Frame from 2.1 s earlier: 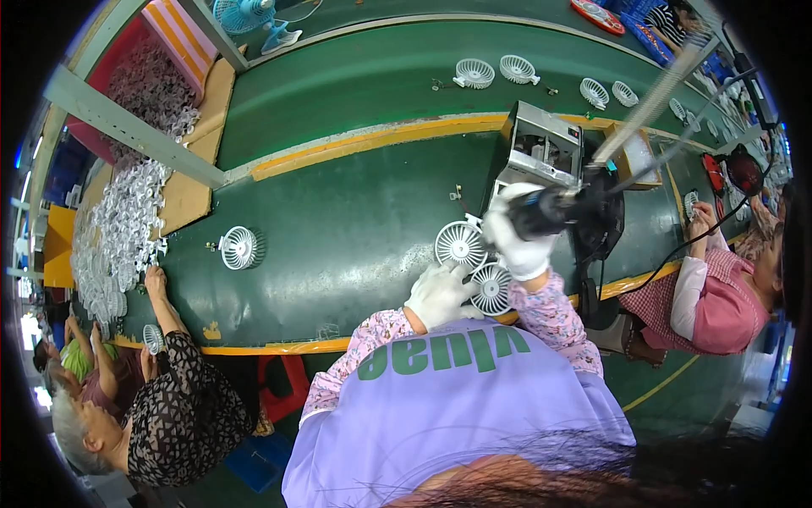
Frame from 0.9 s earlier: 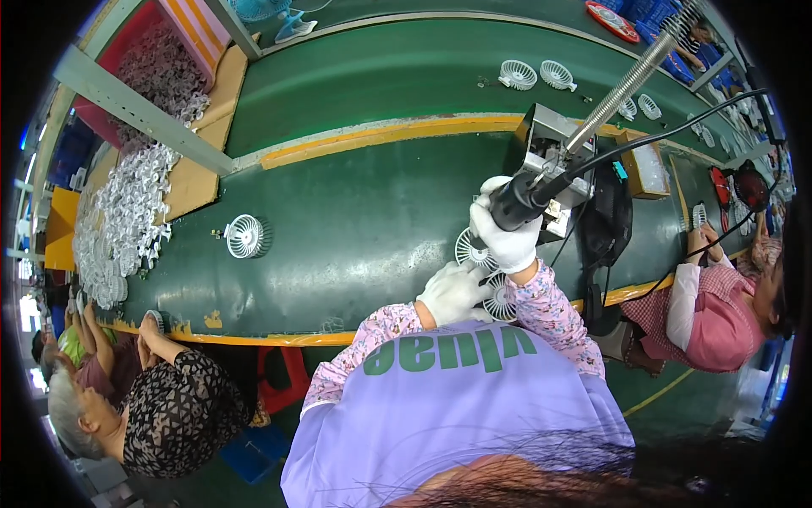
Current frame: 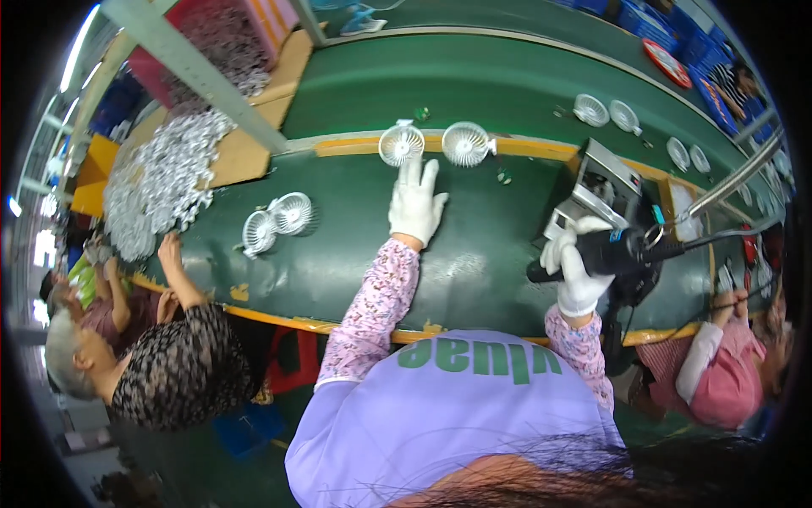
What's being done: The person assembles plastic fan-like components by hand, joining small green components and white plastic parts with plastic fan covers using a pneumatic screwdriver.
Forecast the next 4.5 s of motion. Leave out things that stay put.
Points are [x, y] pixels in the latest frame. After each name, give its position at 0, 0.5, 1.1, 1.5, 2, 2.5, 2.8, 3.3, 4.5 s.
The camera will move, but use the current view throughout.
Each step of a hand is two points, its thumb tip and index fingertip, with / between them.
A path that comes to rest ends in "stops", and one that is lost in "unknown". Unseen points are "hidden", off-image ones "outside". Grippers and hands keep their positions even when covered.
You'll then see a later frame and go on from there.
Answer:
black powered screwdriver: [606, 253] [640, 248] [618, 239] [585, 238] [563, 234] [621, 245] [613, 238] [524, 232] [549, 204]
white plastic fan cover: [402, 145] [409, 106] stops
white plastic fan cover: [466, 144] [488, 94] stops
white plastic fan cover: [293, 213] [302, 203] [476, 264] [506, 260] [513, 264] [511, 269] [511, 268] [490, 269] [509, 282]
white plastic fan cover: [260, 232] [269, 222] [433, 236] [468, 225] [474, 229] [474, 231] [476, 229] [463, 222] [489, 236]
left hand: [444, 201]/[435, 169] [309, 222]/[292, 217] [483, 282]/[470, 263] [497, 290]/[483, 267] [502, 293]/[487, 270] [496, 299]/[483, 278] [498, 299]/[488, 275] [499, 294]/[491, 267] [492, 312]/[487, 286]
right hand: [563, 247]/[580, 220] [608, 228]/[628, 211] [593, 223]/[599, 205] [615, 261]/[558, 209] [580, 266]/[529, 222] [651, 252]/[597, 215] [627, 276]/[587, 211] [518, 233]/[506, 222] [573, 218]/[518, 189]

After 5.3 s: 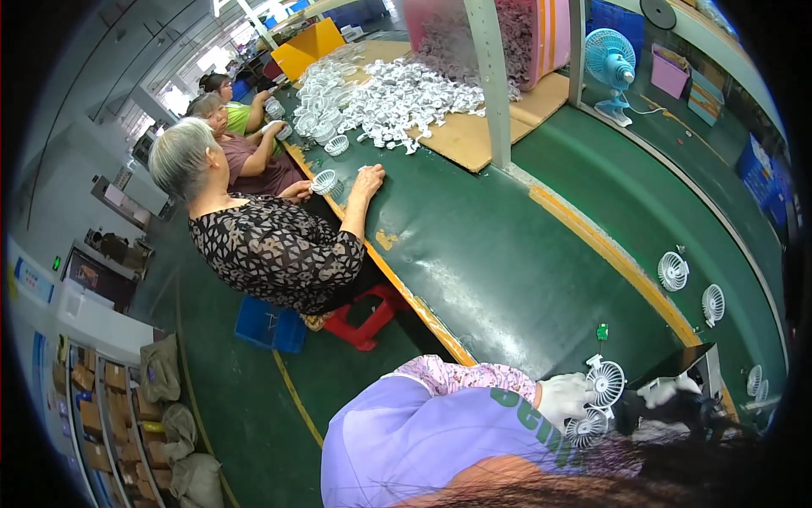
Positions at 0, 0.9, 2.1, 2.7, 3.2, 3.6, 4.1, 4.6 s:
black powered screwdriver: [666, 413] [690, 418] [632, 387] [667, 428] [689, 426] [674, 427] [653, 400] [685, 433]
white plastic fan cover: [585, 427] [609, 415] [601, 414] [633, 272] [667, 228] stops
white plastic fan cover: [604, 382] [620, 375] [614, 370] [606, 242] [627, 210] stops
white plastic fan cover: hidden hidden [455, 209] [455, 209] [498, 217] [605, 392] [609, 396] [613, 394]
left hand: [557, 434]/[576, 420] [557, 428]/[572, 409] [558, 429]/[578, 413] [583, 289]/[591, 258] [488, 237]/[479, 229] [571, 404]/[575, 387] [572, 412]/[575, 393] [572, 411]/[573, 392]
right hand: [683, 435]/[682, 373] [687, 452]/[696, 391] [636, 396]/[625, 362] [665, 476]/[674, 399] [687, 457]/[698, 397] [675, 451]/[672, 393] [645, 426]/[645, 376] [673, 455]/[691, 402]

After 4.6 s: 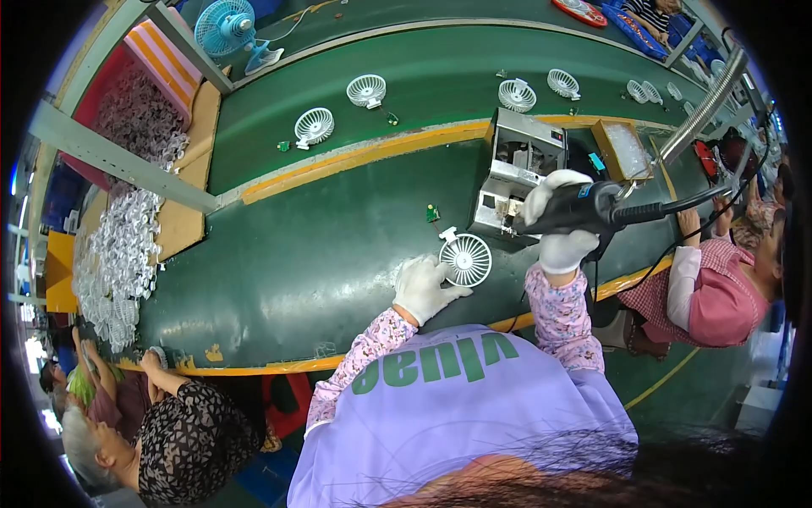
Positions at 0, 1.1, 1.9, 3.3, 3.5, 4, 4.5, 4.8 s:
black powered screwdriver: [574, 211] [499, 241] [545, 211] [566, 206] [541, 222] [449, 236] [484, 207] [429, 207]
white plastic fan cover: [464, 260] [445, 266] [249, 139] stops
white plastic fan cover: hidden [176, 339] [325, 228] [454, 264] [451, 266] [443, 262] [351, 226] [219, 144]
left hand: [465, 293]/[447, 282] [458, 288]/[442, 277] [348, 254]/[339, 252] [457, 294]/[445, 275] [460, 295]/[447, 281] [458, 288]/[442, 271] [356, 243]/[346, 239] [310, 217]/[288, 200]
right hand: [585, 244]/[547, 180] [522, 232]/[463, 225] [567, 240]/[513, 195] [581, 244]/[544, 177] [559, 258]/[512, 197] [455, 274]/[427, 239] [449, 243]/[447, 212] [398, 249]/[403, 242]

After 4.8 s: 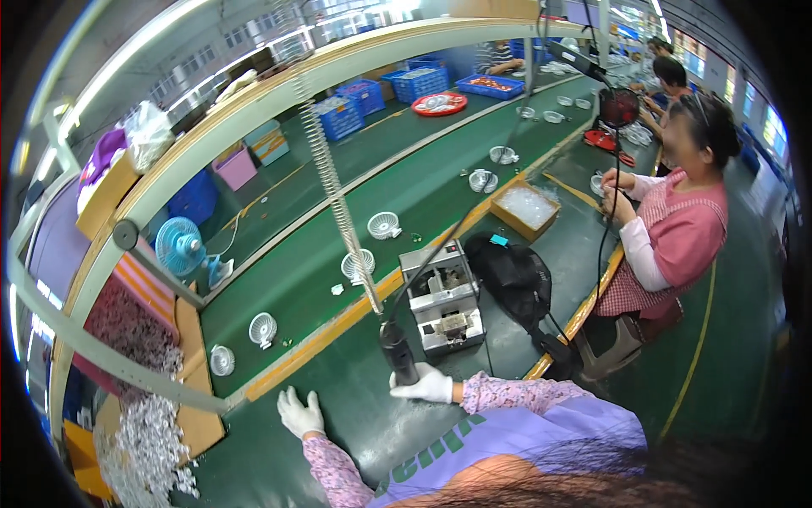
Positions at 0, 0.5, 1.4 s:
black powered screwdriver: [398, 352] [395, 336] [427, 327]
left hand: [312, 398]/[289, 390] [400, 391]/[392, 367] [413, 383]/[406, 361]
right hand: [389, 394]/[392, 387] [387, 388]/[390, 387] [406, 373]/[410, 370]

